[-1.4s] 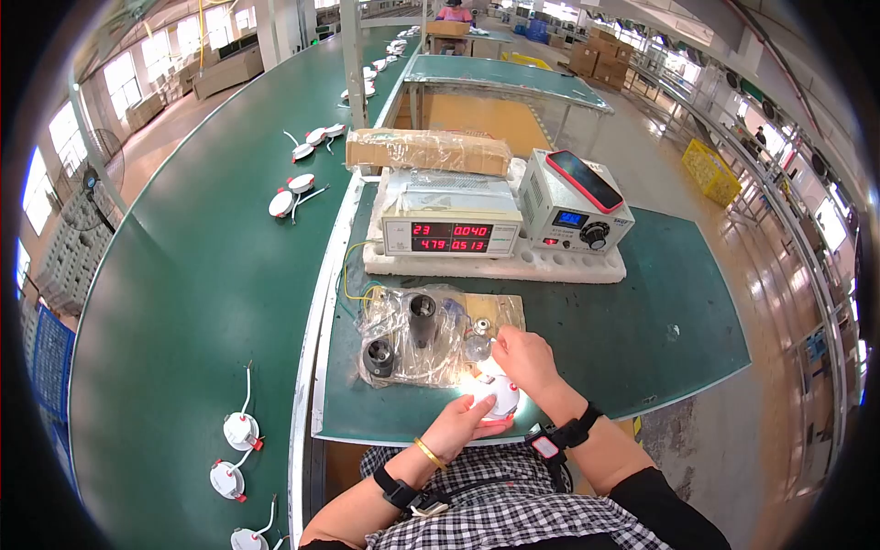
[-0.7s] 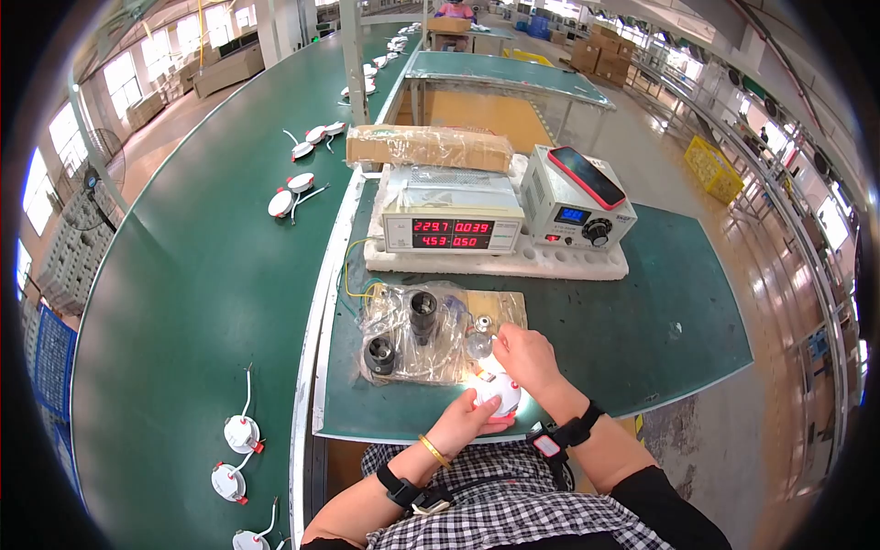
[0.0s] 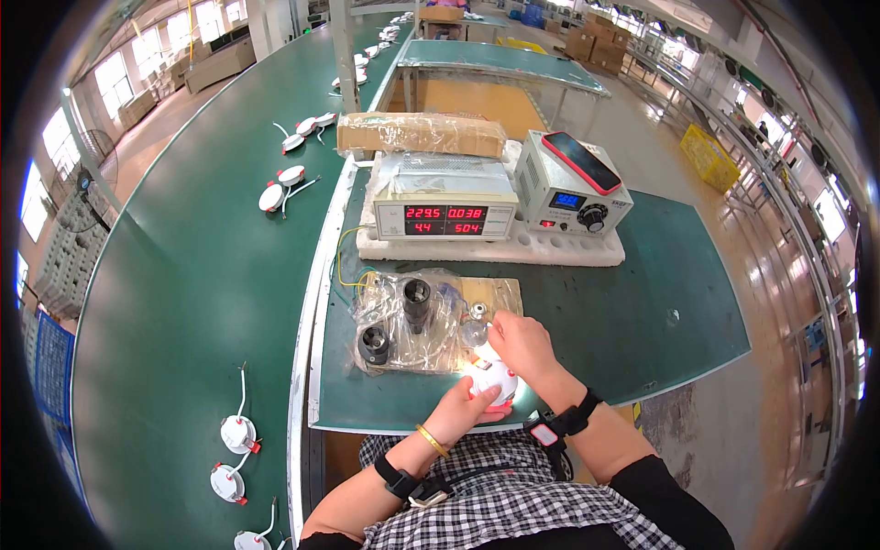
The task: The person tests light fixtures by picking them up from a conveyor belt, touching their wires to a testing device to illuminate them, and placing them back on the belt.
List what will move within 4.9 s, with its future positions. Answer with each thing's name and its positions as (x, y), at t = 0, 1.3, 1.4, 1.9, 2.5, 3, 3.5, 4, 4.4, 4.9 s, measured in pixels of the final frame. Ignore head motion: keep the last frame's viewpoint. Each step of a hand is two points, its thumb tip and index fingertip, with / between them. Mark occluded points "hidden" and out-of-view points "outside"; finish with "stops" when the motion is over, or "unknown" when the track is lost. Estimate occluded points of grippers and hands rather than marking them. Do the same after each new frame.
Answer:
white round downlight with red clips: (492, 382) (493, 383) (493, 384) (493, 384) (494, 384) (483, 358) (491, 361) (488, 359) (515, 384) (507, 387)
left hand: (497, 388)/(499, 383) (495, 384)/(502, 384) (494, 384)/(502, 383) (494, 384)/(502, 385) (495, 385)/(503, 384) (451, 364)/(476, 342) (455, 371)/(478, 348) (454, 366)/(479, 350) (484, 380)/(510, 376) (494, 386)/(505, 387)
right hand: (493, 328)/(501, 331) (493, 328)/(500, 329) (493, 329)/(500, 329) (493, 328)/(499, 329) (495, 328)/(500, 329) (476, 390)/(492, 317) (478, 386)/(491, 321) (477, 386)/(488, 322) (508, 327)/(502, 328) (495, 331)/(502, 338)

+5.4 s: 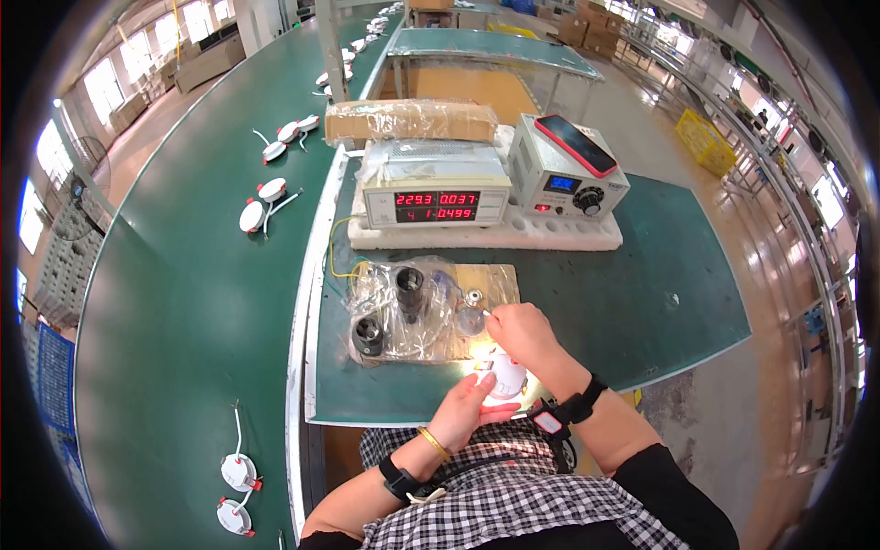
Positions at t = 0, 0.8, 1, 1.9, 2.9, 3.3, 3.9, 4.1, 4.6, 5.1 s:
white round downlight with red clips: (502, 377) (232, 417) (210, 439) stops
white round downlight with red clips: (272, 190) (272, 190) (272, 190) (292, 329) (491, 361) (493, 372) (487, 370) stops
left hand: (490, 376)/(505, 379) (238, 402)/(232, 397) (215, 345)/(211, 347) (242, 241)/(236, 241) (493, 380)/(487, 363) (494, 386)/(495, 371) (471, 372)/(488, 362) (476, 376)/(489, 364) (486, 381)/(490, 364) (487, 384)/(494, 370)
right hand: (492, 320)/(499, 327) (527, 317)/(520, 323) (535, 315)/(528, 320) (436, 319)/(420, 299) (528, 288)/(517, 291) (504, 313)/(508, 319) (489, 317)/(496, 313) stops

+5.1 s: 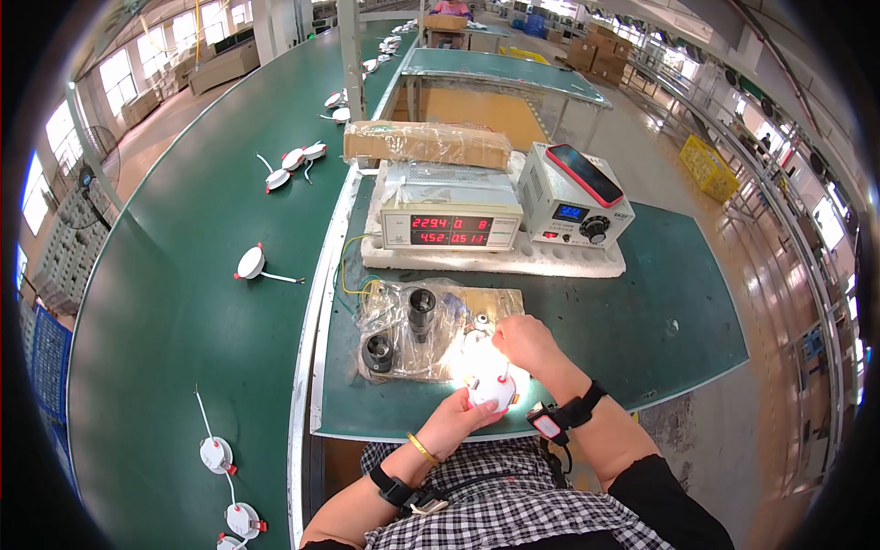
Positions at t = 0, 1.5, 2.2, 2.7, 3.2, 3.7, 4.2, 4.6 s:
white round downlight with red clips: (491, 389) (229, 426) (211, 429) stops
white round downlight with red clips: (250, 263) (250, 263) (364, 343) (470, 401) (487, 382) (499, 381) (493, 392) (488, 393)
left hand: (493, 403)/(499, 390) (228, 406)/(233, 410) (251, 288)/(250, 282) (420, 332)/(422, 340) (429, 356)/(436, 336) (504, 405)/(494, 381) (496, 407)/(501, 397) (488, 398)/(499, 390)
right hand: (497, 339)/(504, 341) (516, 331)/(514, 336) (507, 361)/(502, 355) (436, 361)/(429, 364) (521, 312)/(508, 310) (538, 316)/(533, 314) (504, 339)/(508, 342) (498, 337)/(503, 337)

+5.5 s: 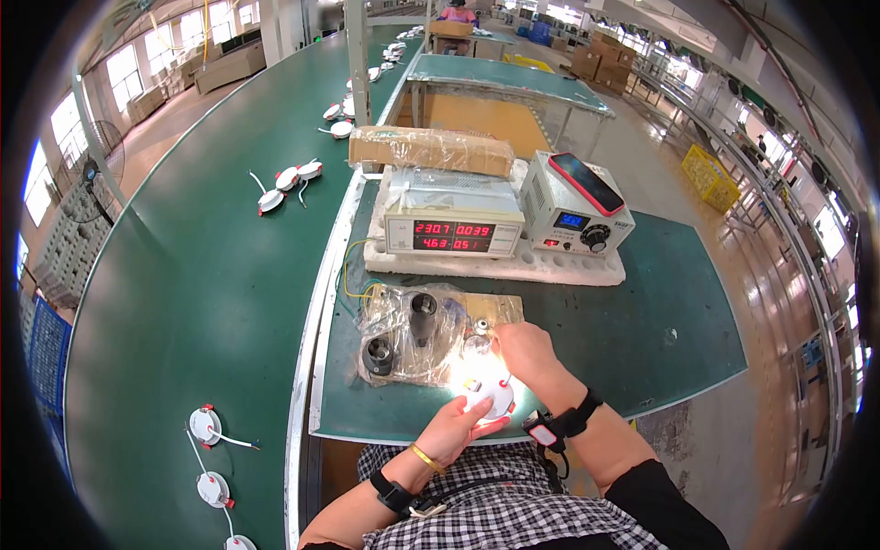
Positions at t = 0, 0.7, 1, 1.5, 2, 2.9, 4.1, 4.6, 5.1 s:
white round downlight with red clips: (490, 399) (491, 398) (491, 399) (491, 397) (473, 402) (470, 403) (442, 378) (439, 385) (224, 438)
left hand: (491, 403)/(499, 397) (493, 407)/(502, 400) (493, 408)/(503, 399) (503, 420)/(508, 395) (488, 428)/(487, 395) (486, 426)/(483, 390) (430, 405)/(455, 382) (420, 412)/(434, 390) (216, 350)/(208, 354)
right hand: (495, 346)/(503, 345) (495, 345)/(503, 345) (496, 346)/(502, 346) (497, 348)/(502, 346) (478, 395)/(468, 374) (478, 394)/(464, 378) (464, 415)/(458, 347) (454, 417)/(451, 356) (525, 357)/(516, 333)

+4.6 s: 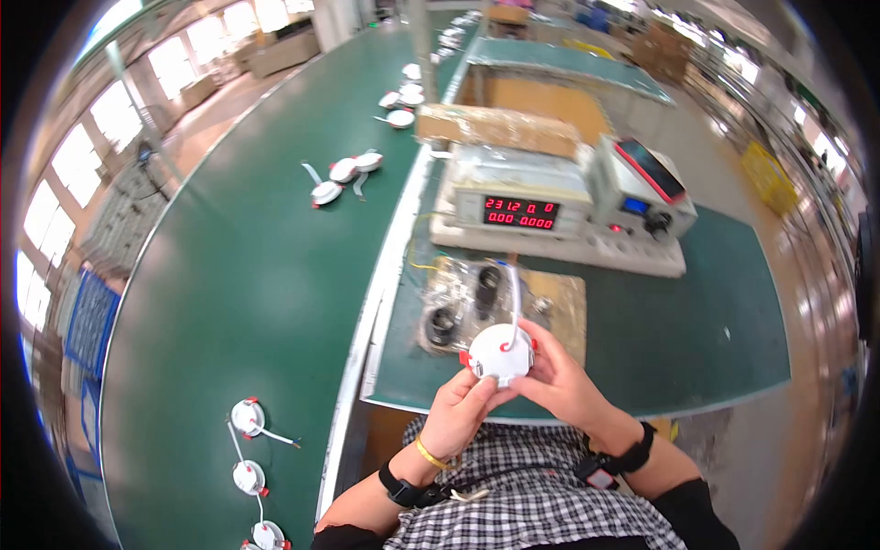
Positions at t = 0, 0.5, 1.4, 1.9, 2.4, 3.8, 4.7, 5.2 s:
white round downlight with red clips: (500, 355) (275, 431) stops
white round downlight with red clips: (367, 162) (367, 162) (366, 261) (557, 435) (547, 445) (554, 394) (538, 387) (544, 390)
left hand: (482, 376)/(497, 357) (279, 310)/(270, 314) (333, 203)/(322, 206) (534, 329)/(520, 330) (553, 341)/(554, 338) (556, 410)/(555, 396) (538, 396)/(548, 395) (546, 399)/(550, 390)
right hand: (515, 384)/(517, 323) (586, 333)/(579, 309) (550, 292)/(537, 280) (533, 358)/(520, 371) (561, 367)/(547, 382) (574, 329)/(577, 330) (554, 332)/(562, 330) (557, 330)/(563, 328)

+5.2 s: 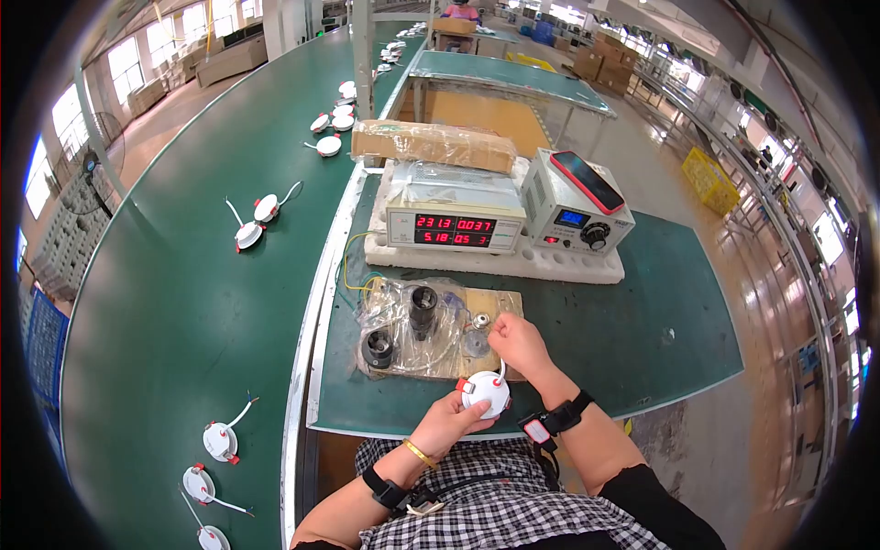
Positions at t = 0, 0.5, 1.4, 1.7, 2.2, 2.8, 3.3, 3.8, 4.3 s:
white round downlight with red clips: (484, 395) (484, 391) (479, 392) (497, 400) (505, 439) (498, 386) (505, 380) (499, 377) (480, 382)
left hand: (486, 403)/(490, 394) (484, 402)/(489, 389) (478, 402)/(487, 390) (476, 406)/(471, 396) (472, 371)/(474, 370) (451, 381)/(474, 372) (491, 390)/(511, 382) (492, 390)/(506, 374) (479, 390)/(486, 382)
right hand: (492, 335)/(498, 333) (492, 334)/(499, 332) (493, 331)/(500, 330) (495, 337)/(501, 337) (486, 369)/(483, 369) (514, 310)/(516, 311) (523, 296)/(524, 299) (520, 294)/(520, 297) (492, 324)/(497, 323)

